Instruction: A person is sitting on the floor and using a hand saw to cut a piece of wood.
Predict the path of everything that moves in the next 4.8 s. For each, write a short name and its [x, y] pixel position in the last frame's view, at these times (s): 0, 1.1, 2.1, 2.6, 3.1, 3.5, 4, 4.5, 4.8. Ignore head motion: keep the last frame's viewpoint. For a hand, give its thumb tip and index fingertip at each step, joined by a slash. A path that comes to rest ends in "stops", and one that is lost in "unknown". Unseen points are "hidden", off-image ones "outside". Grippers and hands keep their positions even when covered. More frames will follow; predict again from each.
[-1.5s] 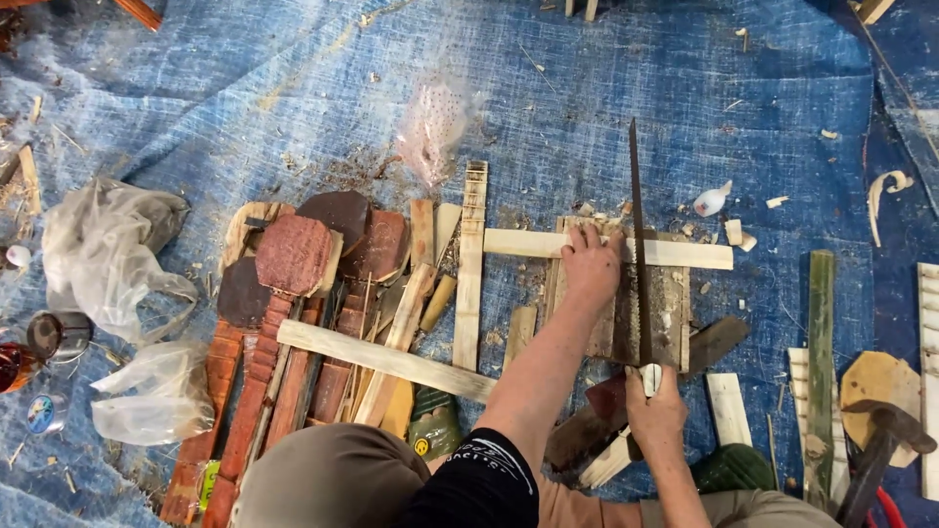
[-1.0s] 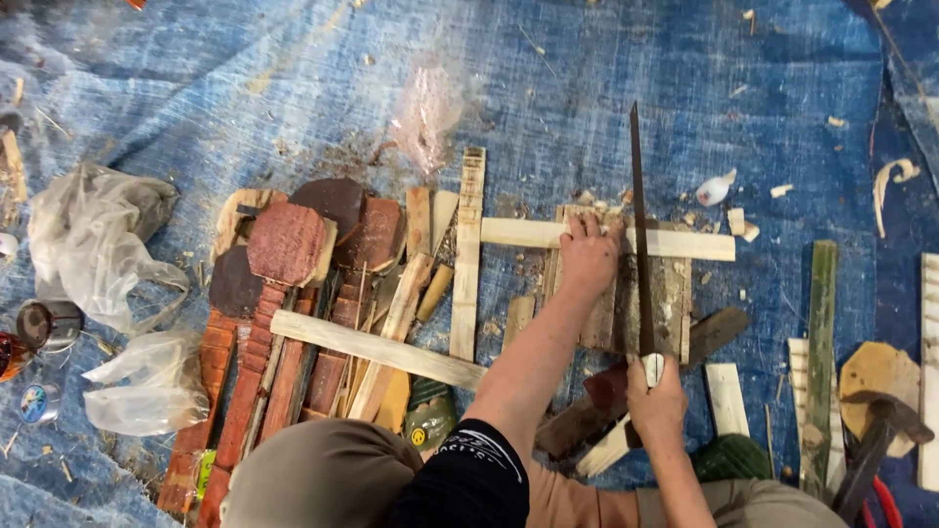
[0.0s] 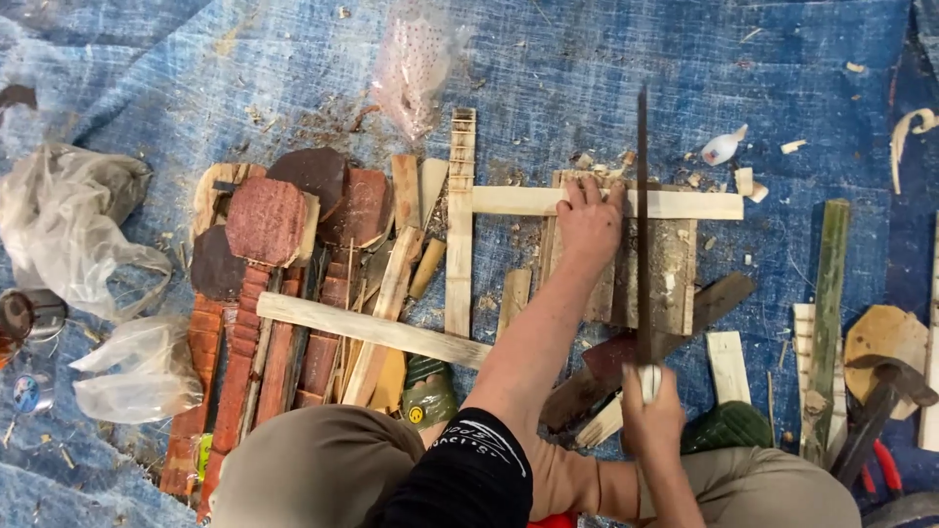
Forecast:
hand saw with white handle: [643, 255] [639, 215] [636, 213] [638, 210] [636, 211] [639, 256] [640, 268] [642, 266] [644, 242]
left hand: [607, 214]/[613, 187] [609, 197]/[609, 186] [600, 202]/[608, 178] [601, 204]/[607, 184] [609, 194]/[606, 186] [610, 197]/[607, 188] [611, 197]/[609, 191] [606, 211]/[615, 183] [608, 206]/[614, 184]
right hand: [627, 374]/[643, 374] [619, 328]/[642, 329] [627, 331]/[638, 335] [629, 332]/[640, 333] [620, 323]/[638, 328] [620, 369]/[646, 366] [623, 382]/[642, 382] [628, 392]/[650, 384] [626, 367]/[641, 368]

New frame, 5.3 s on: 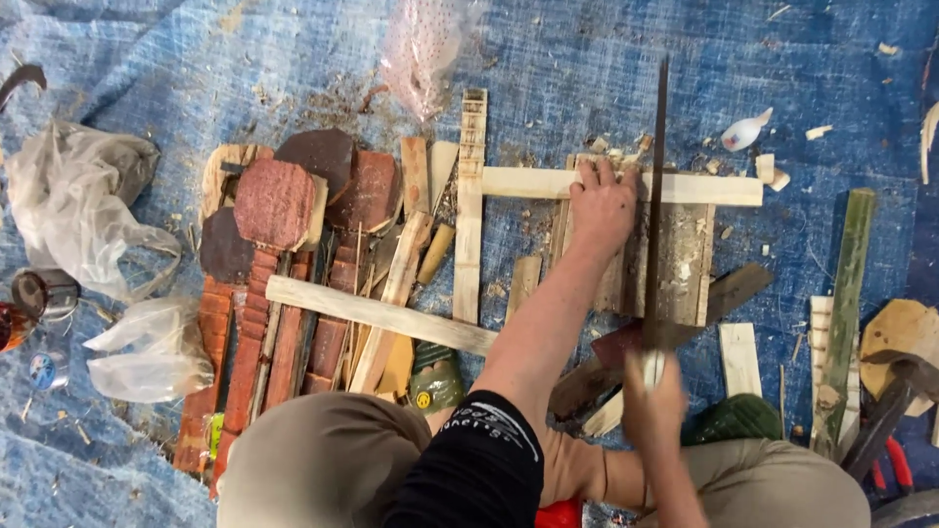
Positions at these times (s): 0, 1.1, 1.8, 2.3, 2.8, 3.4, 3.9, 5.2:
hand saw with white handle: [654, 232] [662, 203] [657, 221] [656, 229] [653, 228] [656, 186] [659, 196] [659, 253]
right hand: [630, 361]/[642, 364] [642, 323]/[655, 328] [641, 338]/[655, 343] [635, 350]/[649, 353] [629, 345]/[647, 349] [646, 300]/[654, 301] [641, 309]/[653, 318] [643, 381]/[657, 383]

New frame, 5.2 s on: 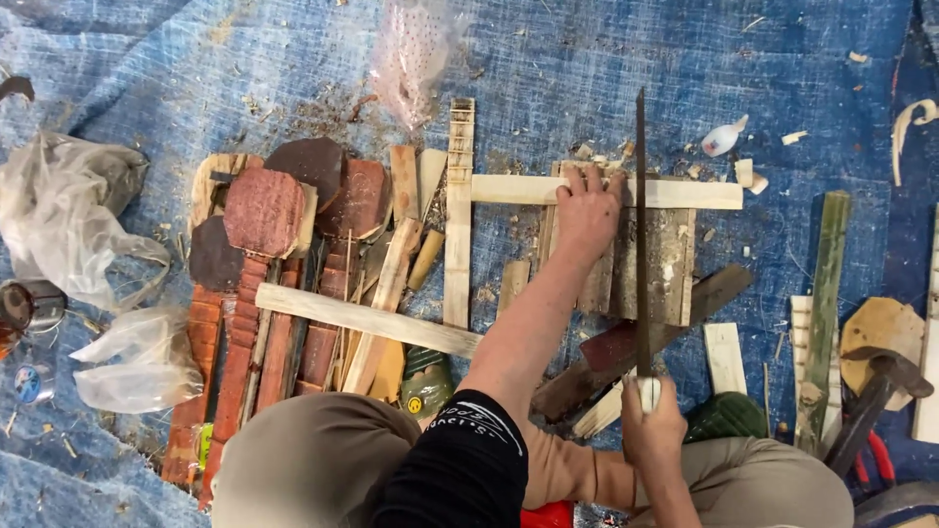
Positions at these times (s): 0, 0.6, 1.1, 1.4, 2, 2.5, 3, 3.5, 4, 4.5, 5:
hand saw with white handle: [641, 260] [639, 272] [641, 223] [641, 249] [642, 265] [645, 199] [646, 265] [644, 271] [642, 266] [640, 247] [640, 242]
left hand: [600, 205]/[616, 170] [601, 189]/[614, 162] [606, 190]/[608, 169] [607, 193]/[609, 173] [608, 192]/[610, 171] [615, 183]/[620, 174] [605, 193]/[615, 167] [606, 195]/[613, 168] [605, 192]/[614, 166] stops
right hand: [628, 386]/[641, 387] [627, 398]/[643, 388] [632, 338]/[647, 343] [628, 375]/[649, 374] [629, 394]/[648, 384] [634, 317]/[646, 319] [632, 393]/[653, 382] [633, 401]/[651, 392] [631, 391]/[651, 386] [626, 365]/[649, 362] [623, 360]/[642, 361]

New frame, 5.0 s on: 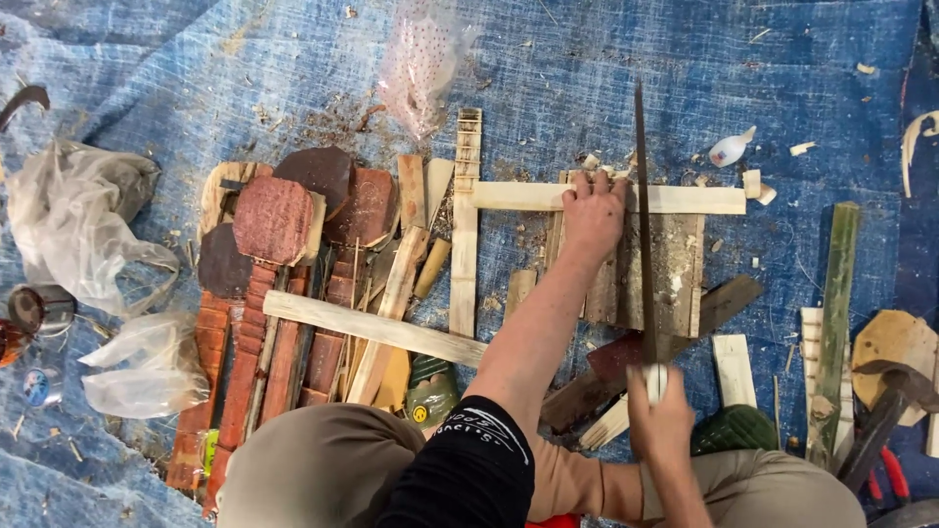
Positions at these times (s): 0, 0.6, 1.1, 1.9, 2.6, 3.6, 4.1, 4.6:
hand saw with white handle: [646, 252] [650, 279] [649, 274] [642, 208] [642, 209] [645, 247] [647, 279] [654, 284]
right hand: [629, 371]/[649, 372] [641, 409]/[656, 398] [639, 404]/[655, 397] [635, 315]/[648, 320] [633, 322]/[647, 324] [634, 366]/[649, 368] [635, 397]/[661, 387] [640, 409]/[655, 404]

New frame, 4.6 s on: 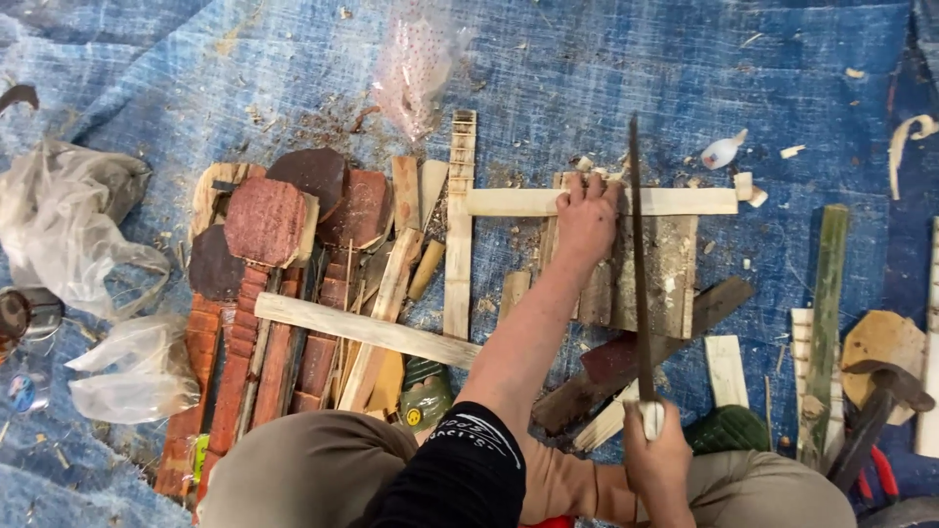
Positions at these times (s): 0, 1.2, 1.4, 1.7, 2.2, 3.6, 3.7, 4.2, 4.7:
hand saw with white handle: [641, 286] [634, 257] [632, 225] [638, 278] [636, 288] [629, 223] [633, 266] [633, 232] [633, 222]
right hand: [628, 409]/[643, 404] [622, 378]/[640, 375] [622, 339]/[637, 345] [627, 402]/[647, 392] [625, 413]/[643, 406] [619, 343]/[637, 338] [619, 391]/[638, 385] [621, 357]/[637, 353] [621, 342]/[637, 341]

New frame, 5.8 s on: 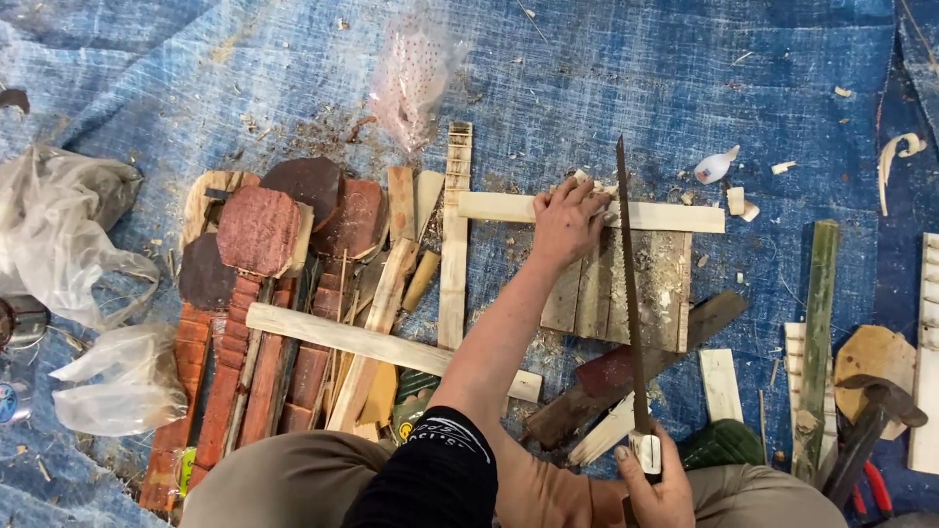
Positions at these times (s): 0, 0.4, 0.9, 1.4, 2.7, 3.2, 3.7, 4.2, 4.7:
hand saw with white handle: [631, 308] [630, 309] [630, 310] [621, 259] [634, 296] stops
right hand: [624, 455]/[649, 426] [624, 449]/[647, 424] [623, 447]/[646, 427] [612, 381]/[635, 364] [622, 427]/[644, 411] stops

